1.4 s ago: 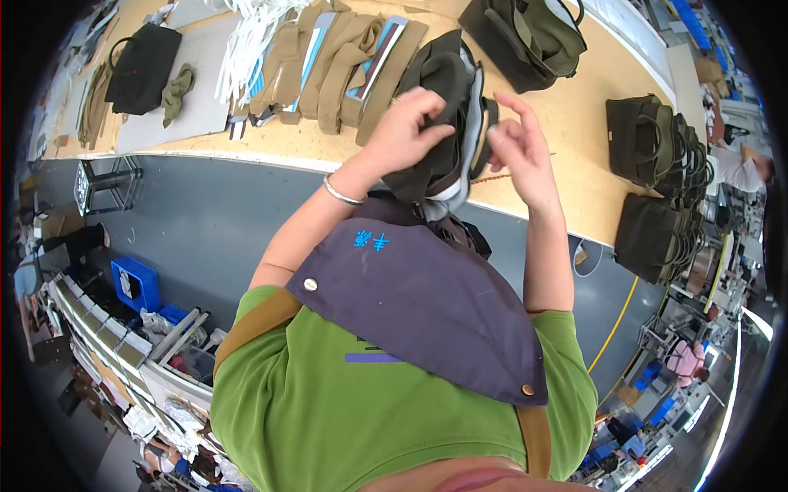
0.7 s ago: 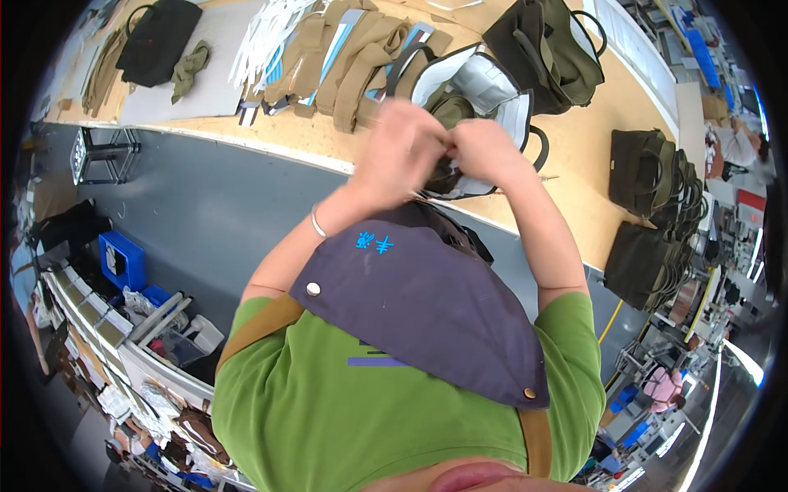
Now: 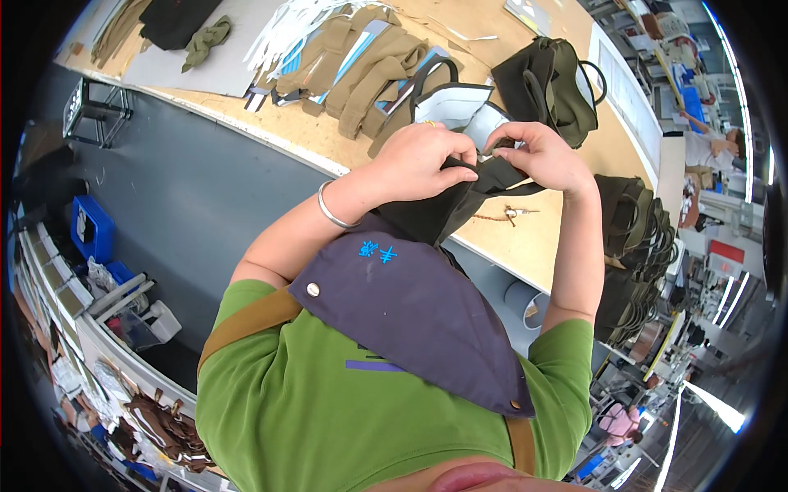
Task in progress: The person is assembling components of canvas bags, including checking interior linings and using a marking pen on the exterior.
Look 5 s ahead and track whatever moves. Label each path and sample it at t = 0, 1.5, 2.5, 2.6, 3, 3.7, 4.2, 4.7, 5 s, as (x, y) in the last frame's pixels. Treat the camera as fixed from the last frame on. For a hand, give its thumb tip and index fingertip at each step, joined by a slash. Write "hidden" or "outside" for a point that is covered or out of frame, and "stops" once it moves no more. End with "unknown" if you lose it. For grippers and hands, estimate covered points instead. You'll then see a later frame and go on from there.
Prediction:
right hand: (500, 155)/(490, 150) (511, 160)/(489, 160) (511, 165)/(488, 164) (510, 164)/(488, 163) (507, 164)/(489, 165) (493, 186)/(491, 174) (490, 183)/(488, 175) (487, 183)/(485, 175) (484, 183)/(482, 172)

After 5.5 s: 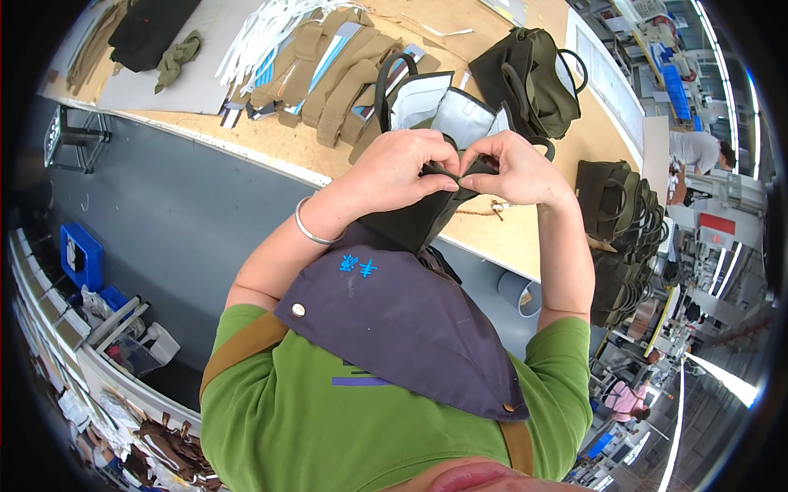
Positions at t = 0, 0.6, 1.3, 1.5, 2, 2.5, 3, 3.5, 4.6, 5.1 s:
olive canvas bag with pale lining: (433, 165) (441, 155) (443, 152) (440, 152) (438, 152) (436, 161) (436, 162) (436, 161) (430, 160) (433, 147)
left hand: (449, 188)/(450, 173) (459, 176)/(450, 154) (460, 157)/(449, 153) (462, 159)/(452, 156) (462, 162)/(454, 155) (462, 178)/(454, 165) (463, 179)/(454, 169) (463, 184)/(452, 174) (420, 134)/(433, 125) (399, 194)/(399, 186)
right hand: (468, 185)/(466, 176) (472, 143)/(468, 143) (478, 149)/(477, 147) (479, 151)/(476, 148) (473, 159)/(475, 156) (472, 163)/(477, 160) (472, 163)/(474, 161) (470, 164)/(473, 161) (464, 171)/(465, 149) (483, 198)/(491, 192)

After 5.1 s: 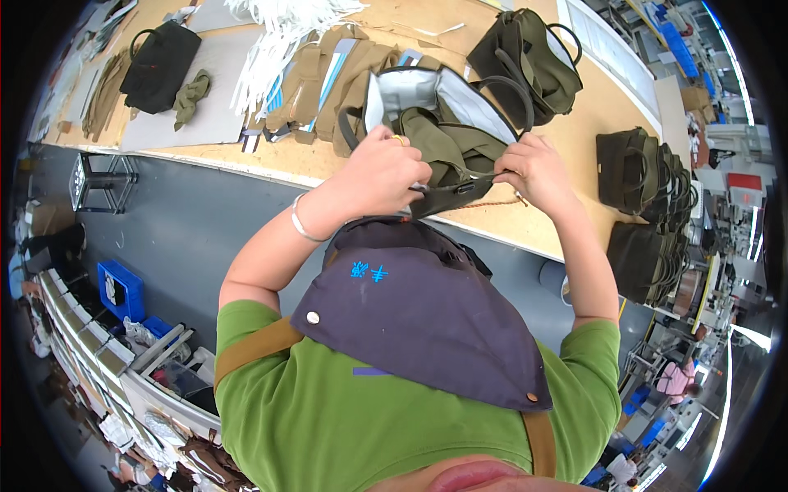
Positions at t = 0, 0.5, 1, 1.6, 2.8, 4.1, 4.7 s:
olive canvas bag with pale lining: (438, 140) (452, 143) (464, 145) (473, 171) (472, 167) stops
left hand: (413, 190)/(412, 182) (435, 149)/(435, 143) (444, 175)/(453, 170) (456, 168)/(457, 153) (450, 167)/(444, 152) (457, 160)/(450, 150) (472, 156)/(462, 146)
right hand: (497, 183)/(504, 175) (501, 191)/(505, 185) (463, 181)/(469, 165) (489, 177)/(484, 173) (486, 174)/(478, 170) (475, 188)/(481, 185) (486, 169)/(484, 167)

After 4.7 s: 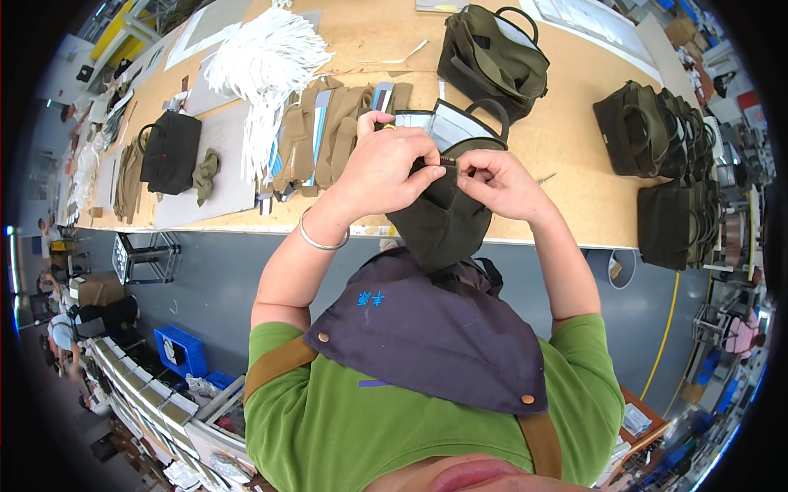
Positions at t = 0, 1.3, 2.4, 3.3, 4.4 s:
olive canvas bag with pale lining: (443, 182) (443, 185) (445, 187) (438, 196) (435, 198)
right hand: (458, 183)/(457, 181) (455, 183)/(453, 185) (453, 189)/(454, 189) (439, 202)/(448, 197) (432, 195)/(440, 191)

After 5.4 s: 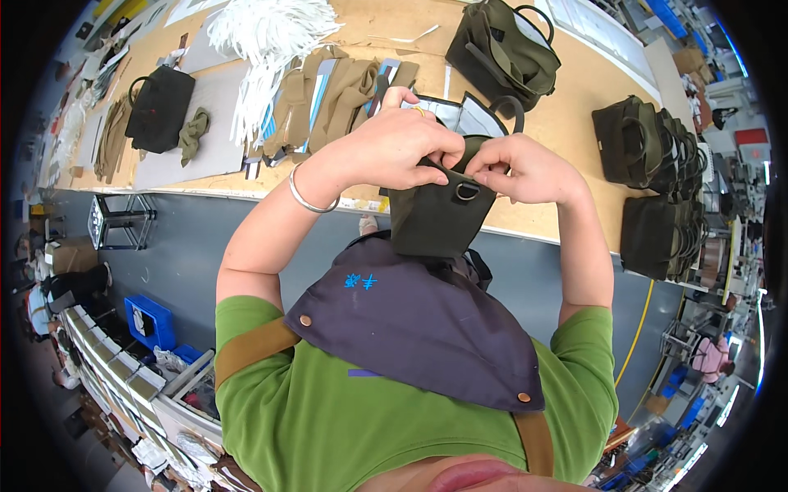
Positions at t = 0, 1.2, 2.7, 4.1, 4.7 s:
left hand: (439, 180)/(438, 168) (425, 168)/(419, 165) (418, 161)/(423, 151) (430, 191)/(432, 183) (432, 189)/(433, 181)
right hand: (482, 185)/(473, 179) (479, 183)/(474, 169) (464, 191)/(470, 181) (457, 194)/(453, 195) (460, 192)/(458, 192)

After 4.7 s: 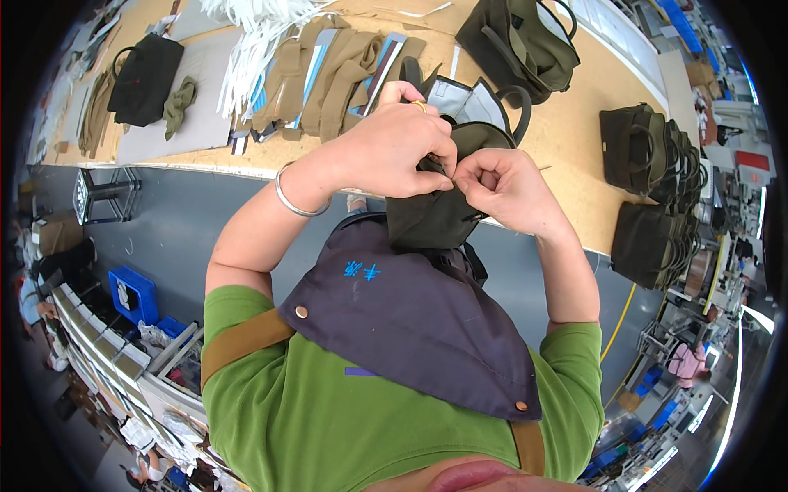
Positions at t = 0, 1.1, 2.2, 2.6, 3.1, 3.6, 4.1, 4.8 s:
left hand: (435, 186)/(438, 178) (429, 194)/(435, 189) (441, 176)/(441, 165) (443, 174)/(446, 167) (447, 161)/(449, 157) (443, 164)/(445, 160) (448, 149)/(451, 146) (425, 136)/(422, 123)
right hand: (465, 191)/(463, 191) (463, 202)/(465, 199) (467, 182)/(464, 176) (463, 187)/(465, 176) (465, 186)/(469, 174) (454, 182)/(460, 175) (458, 184)/(467, 175) (468, 185)/(475, 176)

